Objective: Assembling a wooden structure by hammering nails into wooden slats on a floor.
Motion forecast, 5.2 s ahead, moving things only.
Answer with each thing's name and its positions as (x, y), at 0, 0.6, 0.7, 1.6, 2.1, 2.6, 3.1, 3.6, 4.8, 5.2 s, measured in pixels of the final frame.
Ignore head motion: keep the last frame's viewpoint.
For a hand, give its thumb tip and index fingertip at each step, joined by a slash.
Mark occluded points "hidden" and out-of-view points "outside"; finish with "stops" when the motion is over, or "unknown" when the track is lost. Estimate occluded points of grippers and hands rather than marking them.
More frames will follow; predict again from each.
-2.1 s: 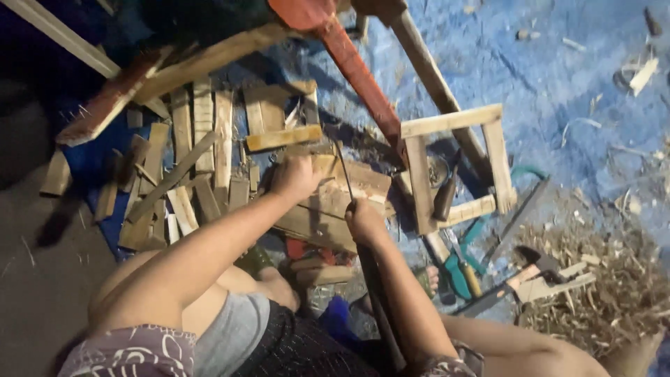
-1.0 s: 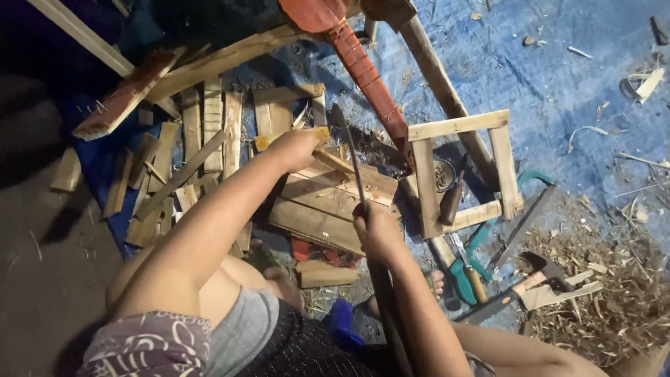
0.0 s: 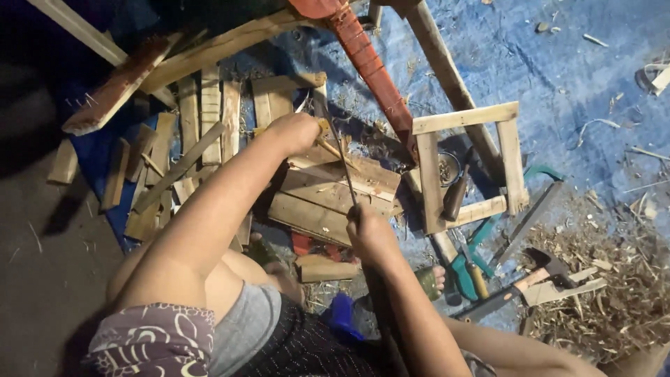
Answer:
long-handled machete: (360, 225) (366, 224) (364, 219) (367, 223) (367, 212) (370, 210) (367, 221) (368, 217) (380, 213) (358, 222)
short pale wooden slat: (328, 148) (329, 148) (327, 144) (326, 147) (328, 137) (332, 137) (327, 145) (337, 149) (338, 156) (329, 166)
left hand: (308, 139)/(309, 142) (330, 141)/(310, 131) (325, 133)/(308, 126) (320, 130)/(308, 120) (327, 126)/(309, 120) (331, 125)/(314, 115) (325, 150)/(310, 131) (320, 133)/(316, 135) (320, 143)/(316, 147) (328, 183)/(318, 198)
right hand: (349, 222)/(355, 218) (356, 217)/(354, 215) (355, 215)/(351, 211) (359, 216)/(355, 215) (357, 214)/(355, 211) (359, 211)/(356, 210) (355, 214)/(349, 211) (359, 214)/(353, 211) (371, 216)/(363, 212) (352, 220)/(349, 216)

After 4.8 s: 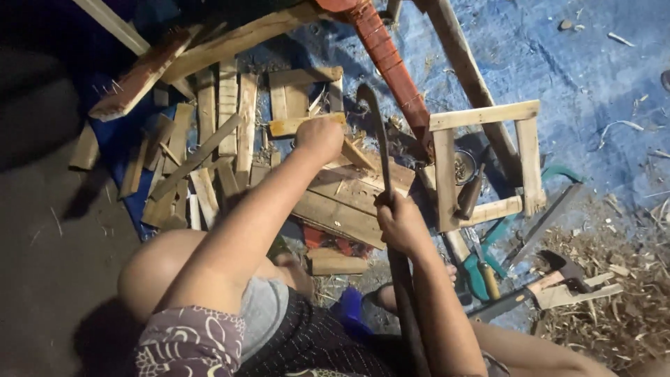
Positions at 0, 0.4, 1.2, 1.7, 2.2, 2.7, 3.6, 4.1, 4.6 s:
long-handled machete: (390, 209) (368, 218) (369, 214) (367, 215) (369, 216) (375, 218) (378, 220) (370, 219) (378, 210)
left hand: (333, 138)/(329, 141) (339, 178)/(329, 193) (333, 183)/(327, 178) (335, 174)/(326, 181) (336, 167)/(326, 179) (339, 164)/(327, 174) (323, 141)/(319, 142) (325, 146)/(321, 146) (332, 138)/(323, 143)
right hand: (381, 212)/(374, 208) (362, 216)/(359, 212) (359, 217)/(356, 212) (358, 216)/(361, 210) (362, 208)/(361, 207) (367, 210)/(369, 206) (366, 215)/(367, 213) (364, 218)/(361, 213) (368, 221)/(366, 216)

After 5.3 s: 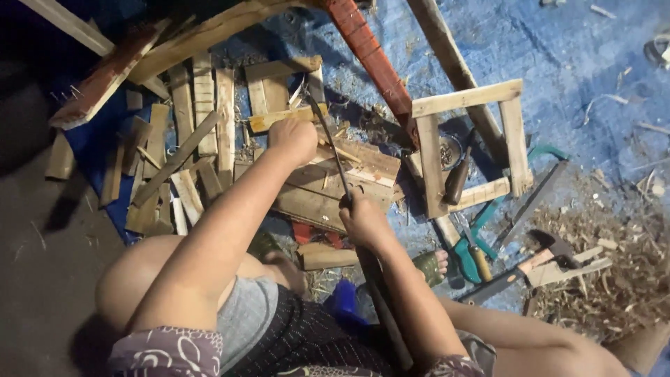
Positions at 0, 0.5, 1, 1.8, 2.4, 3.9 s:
long-handled machete: (355, 215) (354, 219) (355, 214) (360, 222) (368, 219) (364, 224)
short pale wooden slat: (328, 147) (324, 158) (327, 154) (323, 152) (320, 151) (321, 169)
left hand: (305, 149)/(302, 148) (309, 153)/(303, 153) (313, 154)/(306, 153) (308, 150)/(305, 152) (324, 162)/(306, 146) (320, 173)/(308, 177)
right hand: (343, 217)/(342, 211) (345, 220)/(344, 214) (346, 221)/(345, 216) (348, 214)/(349, 212) (358, 212)/(357, 211) (349, 214)/(351, 211)

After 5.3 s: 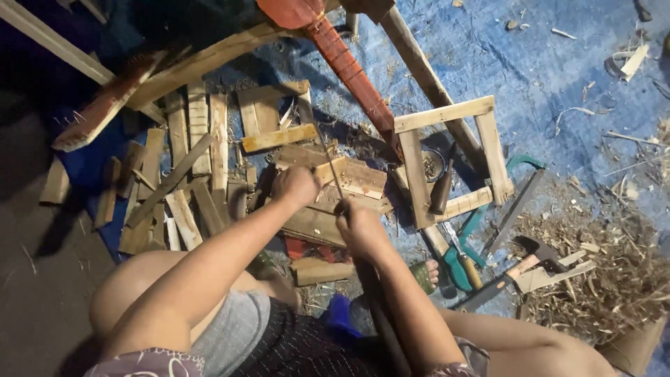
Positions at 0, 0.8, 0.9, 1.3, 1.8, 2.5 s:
long-handled machete: (350, 223) (354, 233) (347, 224) (365, 228) (358, 229) (358, 223)
short pale wooden slat: (325, 173) (325, 181) (324, 173) (321, 173) (311, 159) (320, 154)
left hand: (313, 177)/(309, 182) (319, 187)/(312, 185) (317, 183)/(311, 183) (315, 175)/(304, 175) (322, 158)/(302, 158) (316, 155)/(296, 153)
right hand: (341, 221)/(342, 215) (344, 222)/(345, 218) (339, 221)/(338, 216) (354, 217)/(352, 214) (350, 220)/(349, 218) (349, 222)/(347, 216)

